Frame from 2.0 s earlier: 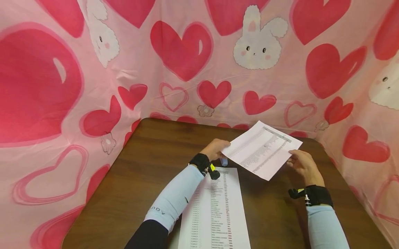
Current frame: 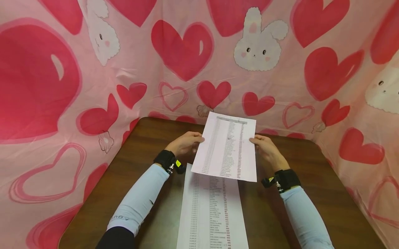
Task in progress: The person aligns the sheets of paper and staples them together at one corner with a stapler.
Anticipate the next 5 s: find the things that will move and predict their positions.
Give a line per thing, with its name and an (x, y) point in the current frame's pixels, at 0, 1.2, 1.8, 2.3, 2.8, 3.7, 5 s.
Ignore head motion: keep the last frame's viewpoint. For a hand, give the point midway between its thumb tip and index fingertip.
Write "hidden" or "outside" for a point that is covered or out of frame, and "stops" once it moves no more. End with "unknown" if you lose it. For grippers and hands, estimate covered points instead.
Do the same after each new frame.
printed paper sheet: (227, 146) (219, 163) (217, 171) (217, 180) (216, 189) (214, 207) (212, 210)
left hand: (202, 140) (194, 149) (191, 155) (189, 165) (185, 175) (183, 190) (184, 175)
right hand: (247, 139) (238, 150) (237, 158) (236, 165) (235, 172) (232, 188) (238, 188)

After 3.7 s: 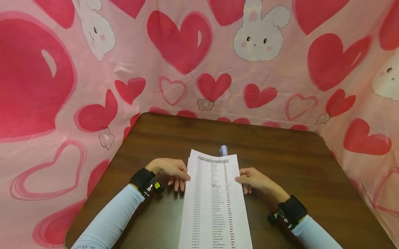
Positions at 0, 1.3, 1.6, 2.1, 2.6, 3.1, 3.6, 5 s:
printed paper sheet: (215, 202) (214, 204) (215, 204) (215, 199) (214, 179) (215, 143) (211, 148) (204, 145)
left hand: (184, 186) (185, 170) (188, 171) (187, 169) (186, 151) (179, 132) (177, 139) (173, 142)
right hand: (233, 182) (239, 182) (239, 183) (239, 178) (242, 154) (250, 135) (240, 145) (228, 148)

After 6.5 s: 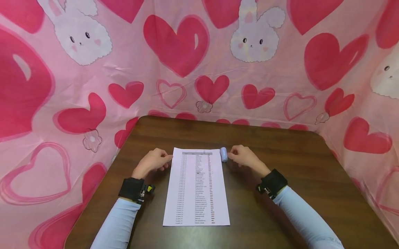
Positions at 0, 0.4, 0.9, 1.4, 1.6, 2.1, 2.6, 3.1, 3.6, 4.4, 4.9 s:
printed paper sheet: hidden (197, 184) (197, 184) (198, 185) (198, 186) (199, 186) (199, 189) (200, 190) stops

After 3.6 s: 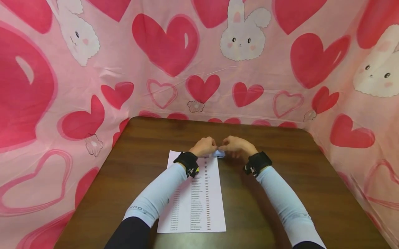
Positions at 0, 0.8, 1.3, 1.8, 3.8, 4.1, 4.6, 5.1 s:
small light blue stapler: (219, 154) (218, 155) (217, 156) (217, 156) (232, 155) stops
left hand: (213, 149) (212, 153) (211, 155) (210, 156) (224, 153) (209, 159) (193, 170) (186, 152)

